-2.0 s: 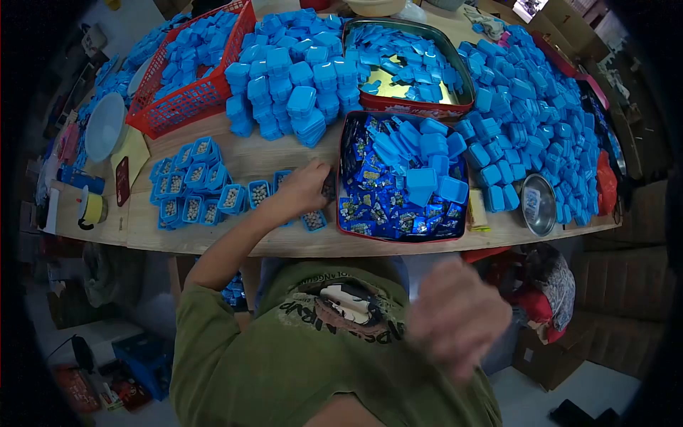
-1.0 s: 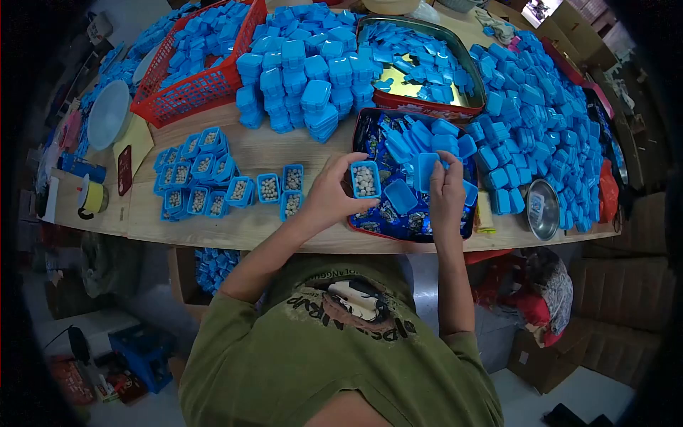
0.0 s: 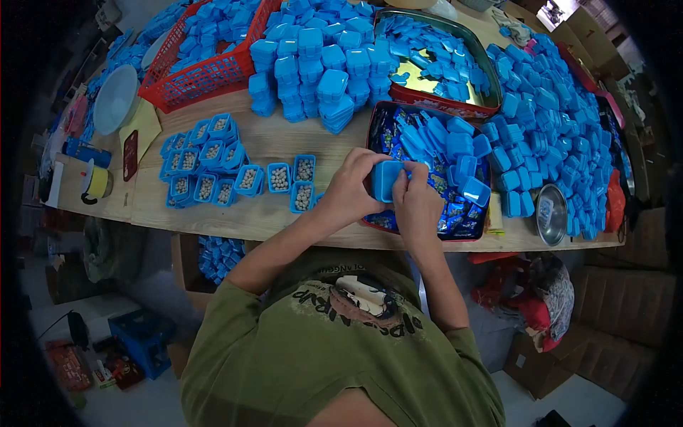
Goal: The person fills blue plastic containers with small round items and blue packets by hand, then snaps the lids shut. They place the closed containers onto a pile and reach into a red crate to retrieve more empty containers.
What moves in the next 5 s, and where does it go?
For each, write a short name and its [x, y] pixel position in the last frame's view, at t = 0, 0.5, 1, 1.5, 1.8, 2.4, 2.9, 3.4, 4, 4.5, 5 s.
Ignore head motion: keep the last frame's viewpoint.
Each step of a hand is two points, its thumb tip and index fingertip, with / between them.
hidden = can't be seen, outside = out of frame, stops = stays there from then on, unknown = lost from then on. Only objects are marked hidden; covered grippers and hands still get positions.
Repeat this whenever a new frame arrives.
blue container of small round beads: [379, 181] [375, 181] [347, 169] [342, 169] [341, 168] [362, 179] [361, 175] [362, 178] [366, 174] [361, 172] [368, 179]
empty blue plastic tray: [390, 180] [382, 179] [353, 168] [348, 167] [348, 166] [369, 178] [368, 173] [369, 176] [370, 172] [364, 169] [373, 179]
blue printed foil packet: hidden hidden hidden hidden [390, 201] [372, 176] [367, 174] [369, 176] [369, 173] [364, 169] hidden
flat blue plastic lid with tab: hidden hidden hidden hidden hidden hidden hidden hidden hidden [407, 133] [381, 177]
left hand: [386, 202]/[390, 157] [384, 202]/[381, 158] [362, 190]/[353, 148] [358, 191]/[347, 148] [358, 190]/[348, 147] [371, 198]/[367, 156] [371, 193]/[368, 151] [368, 194]/[367, 154] [378, 195]/[370, 153] [372, 194]/[364, 149] [374, 203]/[371, 156]
right hand: [400, 174]/[408, 167] [397, 179]/[401, 174] [389, 215]/[387, 214] [379, 206]/[376, 202] [390, 201]/[396, 197] [382, 176]/[386, 176] [377, 179]/[386, 160] [376, 185]/[378, 168] [412, 140]/[412, 134] [407, 124]/[416, 120] [378, 143]/[381, 149]

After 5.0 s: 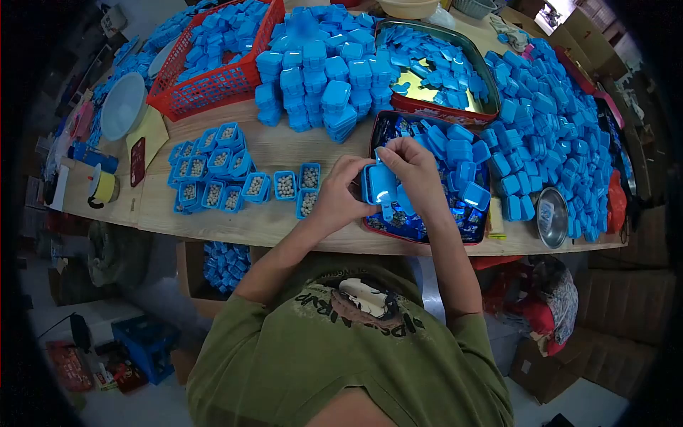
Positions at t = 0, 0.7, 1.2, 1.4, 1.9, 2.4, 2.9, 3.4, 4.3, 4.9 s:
blue container of small round beads: [370, 186] [370, 188] [369, 193] [371, 194] [366, 179] [368, 186] [372, 188] [378, 183] [380, 187] [382, 196]
flat blue plastic lid with tab: [383, 183] [380, 187] [379, 191] [382, 192] [368, 171] [366, 179] [369, 182] [375, 176] [381, 185] [380, 193]
left hand: [377, 208]/[374, 163] [372, 213]/[375, 167] [374, 216]/[377, 169] [376, 216]/[377, 170] [366, 180]/[363, 159] [371, 172]/[373, 158] [377, 177]/[377, 157] [380, 177]/[381, 155] [386, 203]/[383, 159] [387, 222]/[403, 210]
right hand: [380, 150]/[383, 156] [380, 158]/[392, 155] [380, 163]/[394, 159] [382, 165]/[397, 161] [378, 184]/[374, 175] [363, 204]/[379, 175] [368, 206]/[382, 178] [374, 201]/[388, 175] [385, 192]/[391, 185] [391, 206]/[390, 188]

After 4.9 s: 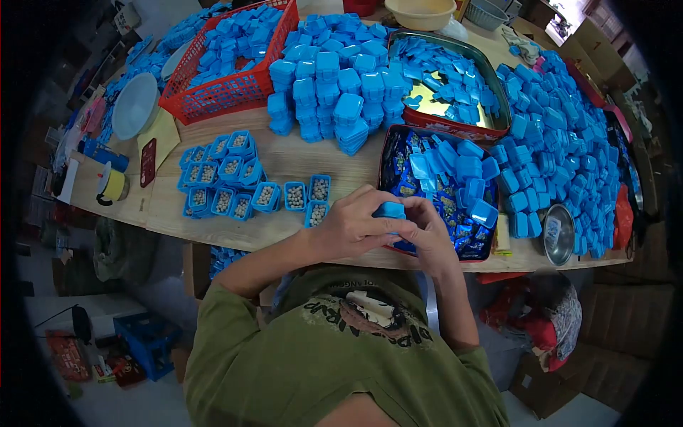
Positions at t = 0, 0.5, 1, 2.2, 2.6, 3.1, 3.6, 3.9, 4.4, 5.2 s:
blue container of small round beads: [391, 212] [393, 226] [398, 192] [406, 241] [401, 243] [375, 52] hidden hidden hidden hidden
empty blue plastic tray: [392, 210] [394, 224] [400, 191] [407, 240] [402, 242] [376, 50] hidden hidden hidden hidden
flat blue plastic lid with tab: [388, 210] [391, 224] [396, 189] [405, 240] [400, 242] [375, 51] hidden hidden hidden hidden
blue container of small round beads: [316, 216] [316, 216] [316, 216] [316, 216] [316, 216] [316, 216] [316, 216] [316, 216] [316, 215] [389, 212]
left hand: [394, 239]/[410, 228] [391, 253]/[410, 240] [388, 192]/[385, 161] [401, 259]/[429, 263] [397, 267]/[421, 266] [387, 60]/[374, 52] [371, 57]/[357, 53] [349, 187]/[362, 143] [318, 237]/[325, 199] [395, 236]/[390, 190]
right hand: [399, 223]/[399, 204] [400, 236]/[399, 215] [403, 210]/[414, 185] [414, 263]/[406, 217] [406, 267]/[409, 218] [421, 217]/[429, 192] [420, 216]/[425, 199] [399, 224]/[406, 206] [440, 204]/[446, 195] [418, 210]/[419, 202]

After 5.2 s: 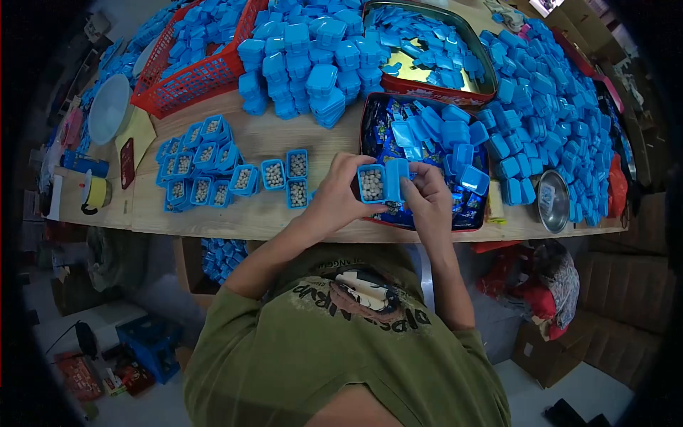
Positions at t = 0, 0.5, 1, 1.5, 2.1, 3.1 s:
blue container of small round beads: [371, 184] [371, 185] [369, 187] [337, 175] [356, 188] [359, 182]
empty blue plastic tray: [397, 178] [382, 184] [379, 185] [345, 172] [363, 185] [366, 179]
blue printed foil packet: hidden hidden hidden hidden [380, 188] [367, 178]
left hand: [381, 209]/[372, 160] [380, 205]/[378, 164] [377, 212]/[381, 165] [353, 194]/[340, 152] [369, 210]/[366, 165] [373, 200]/[363, 156]
right hand: [403, 179]/[403, 171] [391, 184]/[396, 174] [386, 188]/[393, 182] [388, 210]/[394, 194] [384, 174]/[393, 160] [376, 185]/[376, 169]

